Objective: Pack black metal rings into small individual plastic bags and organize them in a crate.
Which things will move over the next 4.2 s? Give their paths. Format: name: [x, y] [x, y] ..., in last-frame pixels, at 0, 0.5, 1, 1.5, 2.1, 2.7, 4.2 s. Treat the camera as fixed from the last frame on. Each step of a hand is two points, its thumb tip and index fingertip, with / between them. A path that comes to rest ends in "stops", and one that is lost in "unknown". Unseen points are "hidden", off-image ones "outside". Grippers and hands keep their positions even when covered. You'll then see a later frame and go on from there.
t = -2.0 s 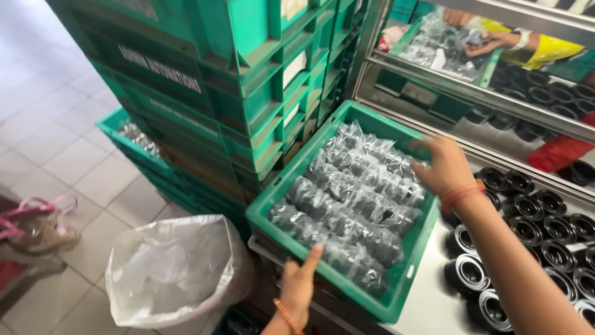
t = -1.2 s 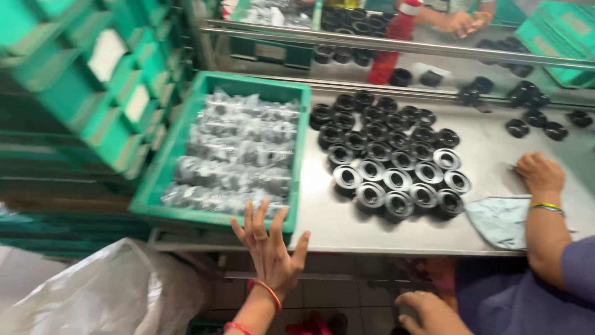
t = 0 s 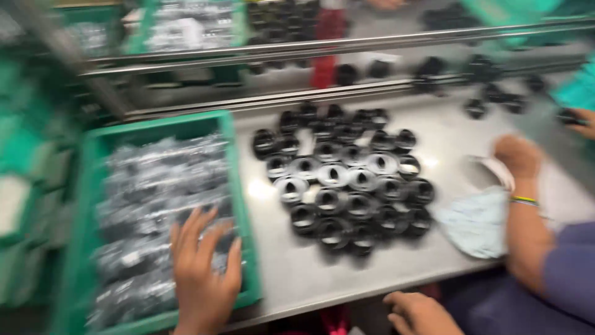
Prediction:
bunch of clear plastic bags: hidden hidden [184, 179] [172, 183] [162, 193] [143, 183] [177, 180]
black metal ring: hidden hidden hidden [188, 184] [192, 192] [439, 167] hidden
left hand: [235, 247]/[226, 227] [200, 174]/[196, 168] [188, 177]/[185, 182] [160, 178]/[166, 178] [119, 191]/[126, 194] [152, 185]/[141, 167] [194, 170]/[195, 175]
right hand: [390, 321]/[383, 301] [351, 278]/[345, 259] [265, 216]/[257, 205] [193, 204]/[169, 158] [191, 189]/[185, 181] [428, 164]/[439, 152] [205, 171]/[206, 161]

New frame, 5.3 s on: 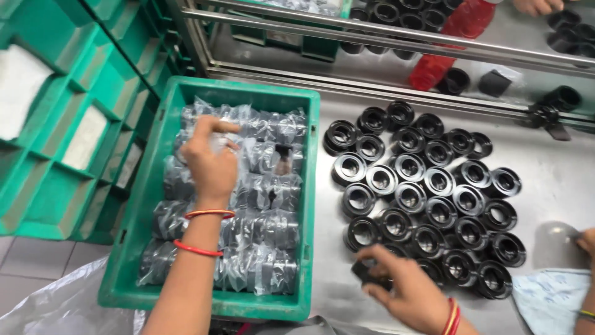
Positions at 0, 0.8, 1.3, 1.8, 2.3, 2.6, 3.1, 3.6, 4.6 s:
bunch of clear plastic bags: [226, 154] [279, 175] [242, 160] [237, 157] [247, 163] [214, 170] [244, 204] [263, 190] [224, 198]
black metal ring: [370, 274] [350, 276] stops
black metal ring: hidden [291, 193] [283, 176] [271, 167] [281, 178] [458, 186] hidden hidden hidden
black metal ring: hidden hidden hidden hidden hidden hidden hidden [271, 201] [263, 175]
left hand: [225, 145]/[226, 134] [287, 181]/[285, 173] [272, 158]/[265, 150] [252, 143]/[249, 144] [254, 139]/[235, 153] [213, 151]/[202, 148] [235, 206]/[252, 192] [259, 201]/[264, 199] [214, 159]/[215, 161]
right hand: [366, 283]/[363, 253] [283, 217]/[297, 178] [292, 179]/[292, 154] [282, 175]/[274, 155] [291, 180]/[288, 168] [441, 198]/[450, 176] unknown

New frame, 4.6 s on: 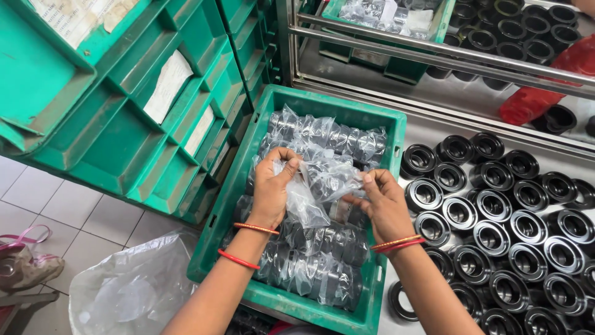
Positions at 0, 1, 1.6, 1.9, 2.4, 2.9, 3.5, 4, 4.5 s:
bunch of clear plastic bags: [301, 197] [296, 187] [306, 185] [317, 159] [328, 196] [286, 201] [317, 210] [281, 179] [269, 197]
black metal ring: [339, 181] [433, 262] [416, 294] stops
black metal ring: hidden hidden hidden hidden hidden [356, 193] [364, 198] [409, 247] [399, 254]
left hand: [298, 160]/[297, 162] [288, 155]/[274, 162] [342, 179]/[356, 167] [355, 177]/[355, 177] [352, 167]/[349, 165] [339, 215]/[334, 203] [327, 182]/[324, 183] [282, 158]/[271, 152] [321, 189]/[318, 178]
right hand: [365, 177]/[362, 179] [423, 283]/[429, 271] [413, 323]/[413, 297] [409, 277]/[421, 261] [341, 196]/[352, 174] [371, 180]/[376, 165] [363, 210]/[368, 176] [405, 262]/[406, 231] [402, 220]/[403, 215]

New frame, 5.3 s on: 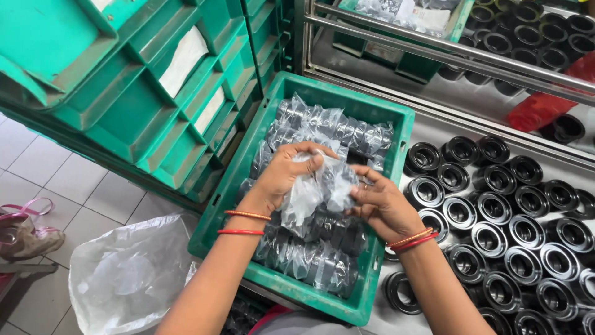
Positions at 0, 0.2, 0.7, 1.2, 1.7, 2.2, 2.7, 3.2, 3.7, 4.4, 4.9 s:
bunch of clear plastic bags: [303, 194] [307, 195] [316, 195] [279, 175] [283, 181] [310, 195] [312, 207] [312, 212] [321, 193] [313, 194] [323, 209]
black metal ring: [340, 181] [338, 181] [342, 189] [405, 200] [398, 238] [405, 235] stops
black metal ring: hidden hidden hidden hidden hidden [340, 177] [343, 184] [345, 179] [355, 190] outside outside
left hand: [325, 162]/[331, 163] [317, 154]/[316, 160] [303, 153]/[309, 165] [284, 146]/[267, 144] [337, 186]/[339, 176] [330, 177]/[325, 175] [324, 146]/[342, 167] [328, 157]/[343, 166] [318, 151]/[313, 163] [319, 170]/[309, 158] [328, 183]/[337, 172]
right hand: [350, 195]/[343, 173] [349, 191]/[354, 173] [332, 200]/[341, 191] [397, 223]/[396, 210] [395, 262]/[391, 233] [394, 223]/[401, 199] [347, 201]/[348, 194] [358, 195]/[361, 188] [352, 200]/[351, 193] outside [594, 298]/outside

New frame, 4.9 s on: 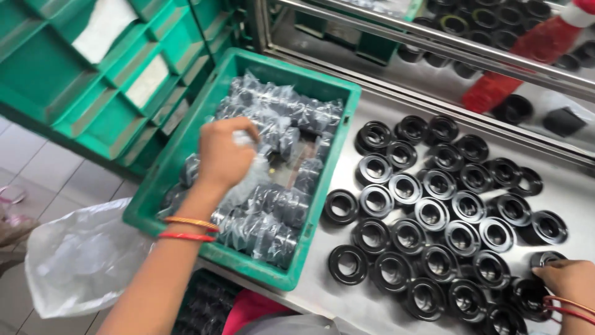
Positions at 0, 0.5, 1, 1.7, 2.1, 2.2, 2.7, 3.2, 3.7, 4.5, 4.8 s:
bunch of clear plastic bags: [244, 172] [286, 185] [277, 197] [256, 179] [267, 193] [263, 194] [255, 193] [244, 166] [249, 162] [270, 183] [255, 174]
black metal ring: hidden hidden [294, 157] [290, 116] [285, 163] [285, 161] [263, 158] [414, 173] [575, 274] [525, 260] [525, 260]
black metal ring: hidden hidden hidden hidden hidden hidden hidden hidden hidden [302, 157] [283, 147]
left hand: [248, 146]/[258, 136] [305, 181]/[295, 167] [301, 187]/[301, 175] [285, 135]/[270, 139] [284, 143]/[286, 158] [284, 146]/[291, 157] [265, 155]/[260, 159] [237, 139]/[235, 146] [251, 142]/[242, 125] [298, 157]/[301, 152] [279, 132]/[281, 137]
right hand: [535, 267]/[547, 268] [451, 197]/[456, 187] [313, 167]/[307, 144] [295, 145]/[300, 138] [296, 180]/[300, 163] [302, 183]/[308, 168] [289, 177]/[304, 156] [424, 174]/[430, 159] [560, 270]/[593, 264] [349, 163]/[350, 153] [291, 159]/[299, 141]

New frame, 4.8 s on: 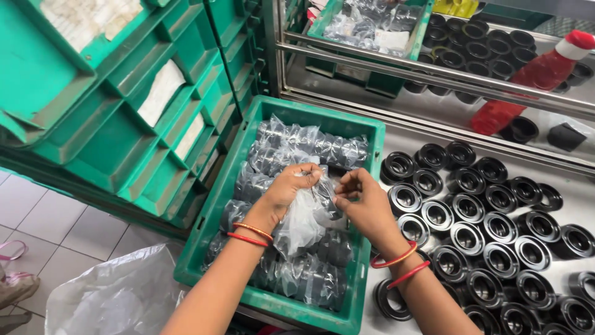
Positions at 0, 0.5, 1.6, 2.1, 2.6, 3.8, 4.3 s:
bunch of clear plastic bags: [302, 219] [295, 226] [313, 220] [312, 229] [315, 257] [298, 277] [71, 306]
black metal ring: [327, 191] [329, 190] [338, 187] [569, 248] [564, 269] hidden hidden
left hand: [322, 178]/[323, 182] [308, 174]/[311, 179] [309, 187]/[303, 187] [308, 187]/[304, 181] [331, 240]/[319, 205] [286, 296]/[293, 260] [75, 308]/[49, 310]
right hand: [336, 202]/[341, 184] [335, 197]/[334, 178] [334, 194]/[335, 187] [553, 238]/[567, 224] [554, 275]/[577, 262] [318, 264]/[318, 251] [311, 255]/[312, 248]

